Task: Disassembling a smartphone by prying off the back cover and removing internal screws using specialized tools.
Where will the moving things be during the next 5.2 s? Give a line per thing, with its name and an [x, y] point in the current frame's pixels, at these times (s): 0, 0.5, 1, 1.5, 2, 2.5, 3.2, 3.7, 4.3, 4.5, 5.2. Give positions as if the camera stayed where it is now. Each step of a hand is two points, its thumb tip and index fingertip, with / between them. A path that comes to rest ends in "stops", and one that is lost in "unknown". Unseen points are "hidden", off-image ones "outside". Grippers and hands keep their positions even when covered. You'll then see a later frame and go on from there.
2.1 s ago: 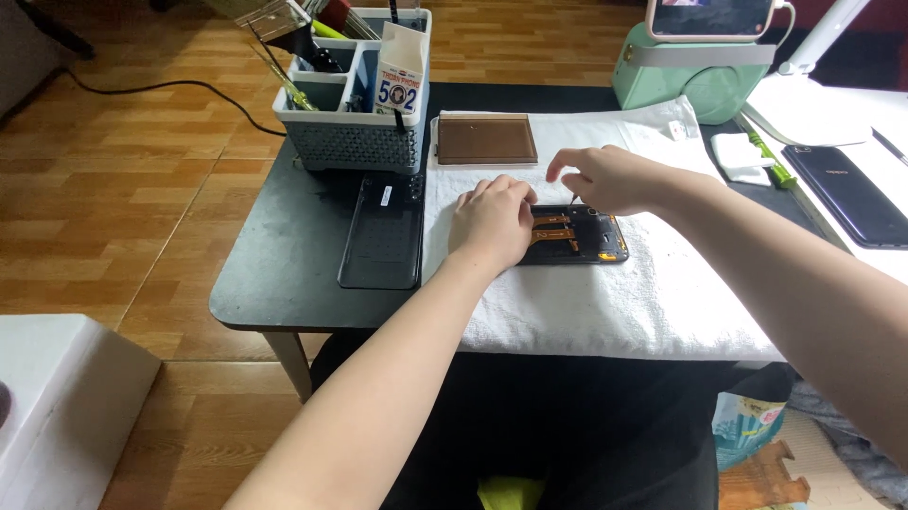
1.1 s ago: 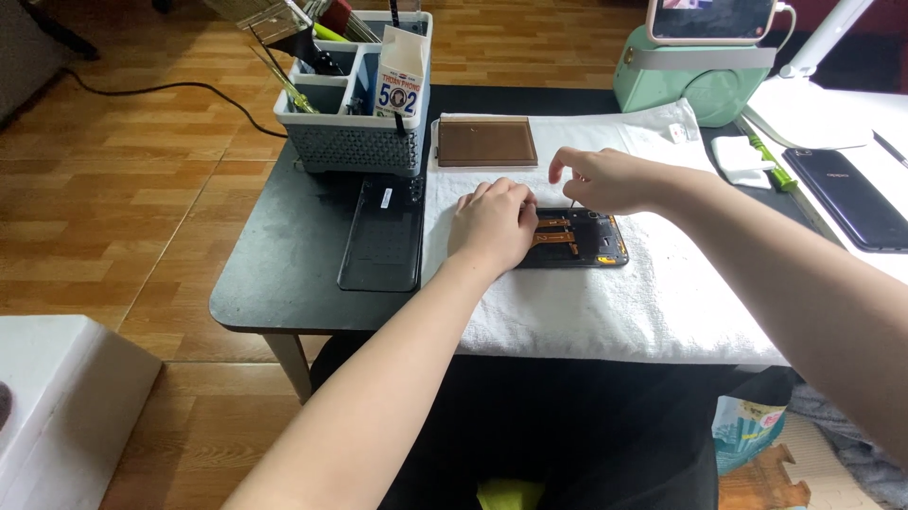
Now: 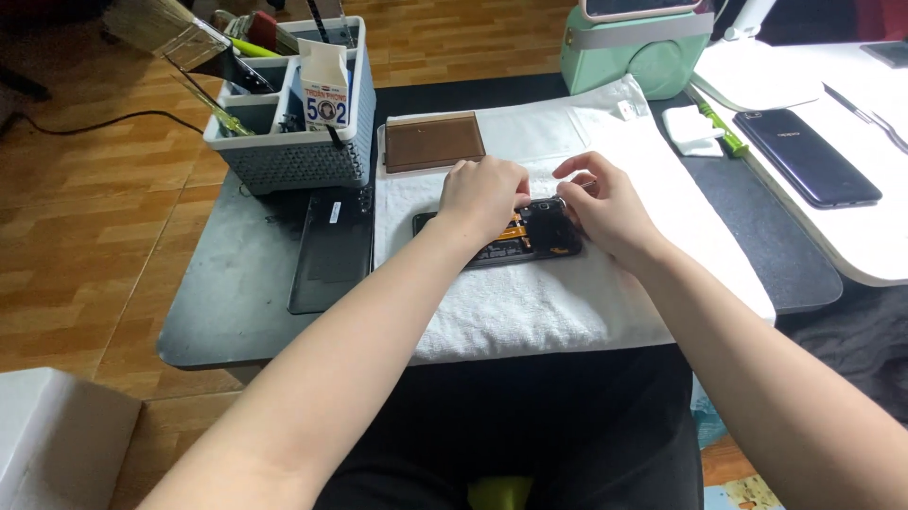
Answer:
small metal screwdriver: [579, 187] [578, 190] [576, 190] [575, 191] [578, 190] [572, 186] [563, 190] stops
left hand: [527, 197]/[528, 195] [519, 191]/[518, 194] [509, 205]/[517, 194] [503, 206]/[513, 180] [466, 157]/[472, 133] [476, 141]/[478, 152] [501, 205]/[503, 209] [512, 205]/[505, 209] [559, 257]/[524, 211] stops
right hand: [562, 191]/[556, 175] [561, 191]/[552, 179] [559, 191]/[548, 180] [556, 192]/[547, 180] [558, 194]/[547, 181] [548, 190]/[551, 193] [551, 175]/[565, 190] [550, 169]/[564, 188] [556, 170]/[571, 189] [552, 172]/[570, 188] [559, 175]/[577, 198]

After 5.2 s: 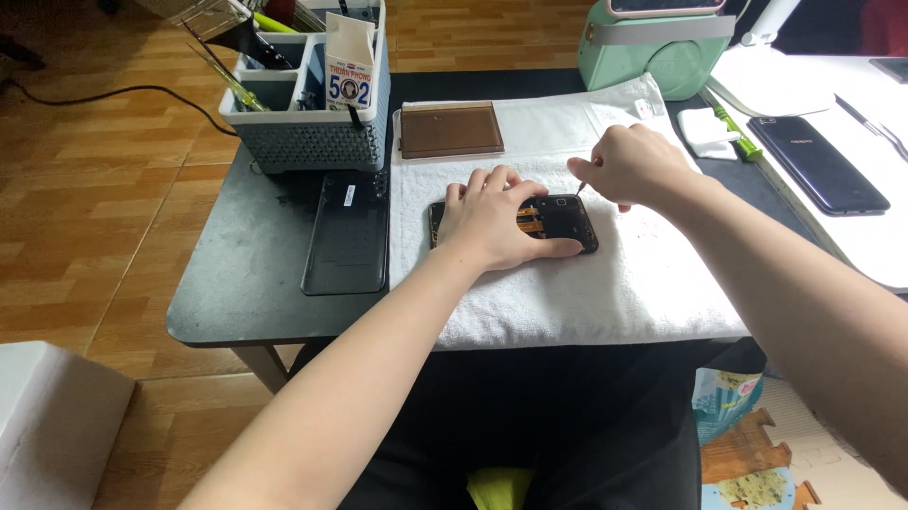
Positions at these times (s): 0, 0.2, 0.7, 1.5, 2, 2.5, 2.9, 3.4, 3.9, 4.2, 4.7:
right hand: [582, 166]/[599, 190] [579, 168]/[594, 190] [571, 154]/[595, 180] [561, 155]/[595, 176] [572, 141]/[616, 176] [556, 157]/[599, 180] [575, 165]/[602, 196] [572, 170]/[593, 190] [575, 168]/[594, 191] [570, 169]/[593, 196] [566, 170]/[579, 182]

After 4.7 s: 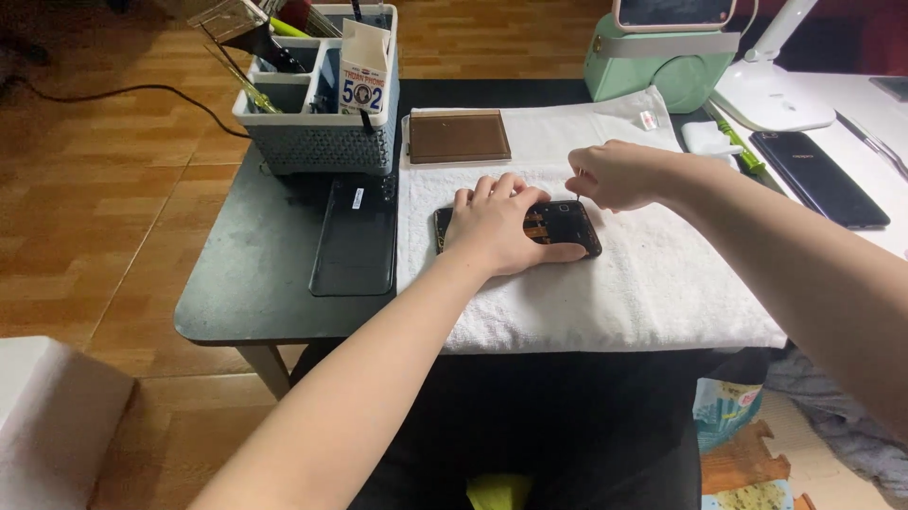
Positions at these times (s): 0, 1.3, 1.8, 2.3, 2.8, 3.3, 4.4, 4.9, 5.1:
right hand: [573, 179]/[586, 190] [562, 181]/[573, 168] [576, 174]/[576, 160] [569, 194]/[572, 166] [580, 186]/[574, 163] [569, 191]/[573, 188] [577, 205]/[571, 200] [576, 203]/[559, 180] [582, 196]/[565, 167]

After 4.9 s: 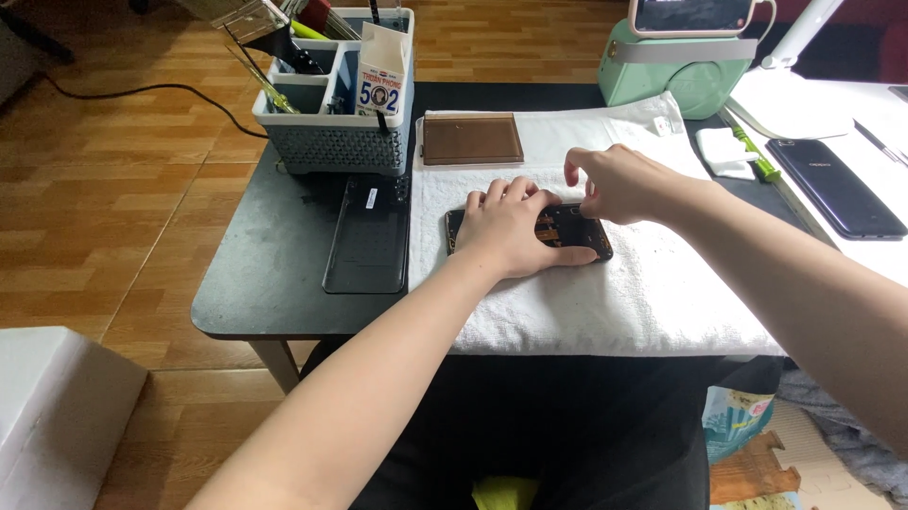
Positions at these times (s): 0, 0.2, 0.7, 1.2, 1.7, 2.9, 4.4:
small metal screwdriver: [589, 190] [591, 187] [594, 177] [593, 181] [635, 187] [606, 202] hidden
left hand: [599, 259]/[558, 204] [602, 258]/[559, 204] [564, 200]/[564, 198] [562, 193]/[557, 200] [505, 142]/[511, 152] [536, 221]/[536, 206] [543, 213]/[536, 211]
right hand: [587, 206]/[571, 183] [594, 199]/[577, 171] [573, 196]/[574, 174] [567, 193]/[574, 174] [604, 201]/[610, 183] [605, 197]/[608, 199] [557, 199]/[570, 207]

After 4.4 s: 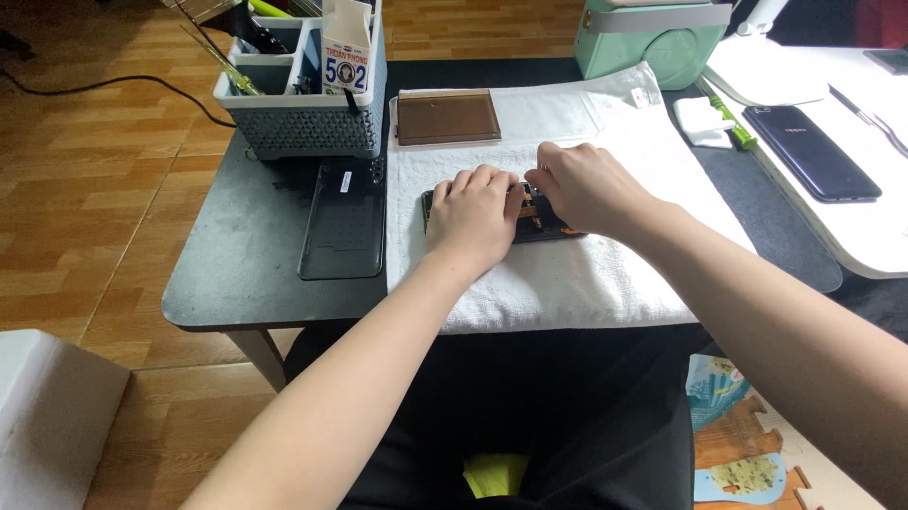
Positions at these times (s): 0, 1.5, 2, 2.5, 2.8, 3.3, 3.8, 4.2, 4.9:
right hand: [536, 174]/[550, 181] [540, 177]/[537, 165] [532, 172]/[520, 162] [530, 180]/[524, 172] [540, 179]/[526, 159] [534, 176]/[523, 161] [520, 180]/[520, 166] [534, 184]/[520, 161] [538, 202]/[508, 164]

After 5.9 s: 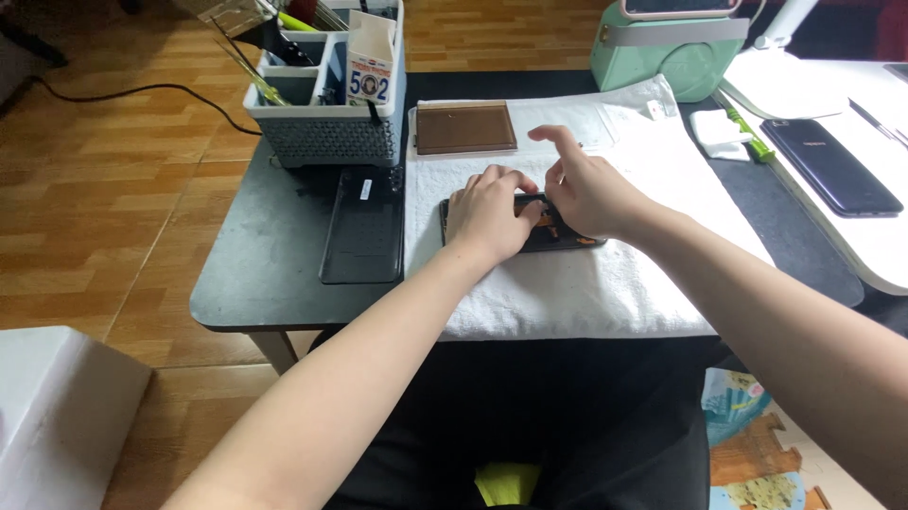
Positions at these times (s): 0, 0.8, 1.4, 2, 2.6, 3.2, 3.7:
small metal screwdriver: [553, 184] [559, 167] [589, 156] [614, 174] [595, 192] stops
left hand: [538, 205]/[531, 193] [540, 183]/[541, 186] [523, 156]/[527, 157] [489, 137]/[492, 139] [506, 145]/[512, 150] [523, 181]/[524, 181] [523, 186]/[523, 188]
right hand: [553, 189]/[531, 138] [555, 174]/[541, 129] [574, 173]/[569, 121] [612, 201]/[610, 153] [603, 169]/[597, 137] [644, 67]/[676, 78] [650, 79]/[655, 52]

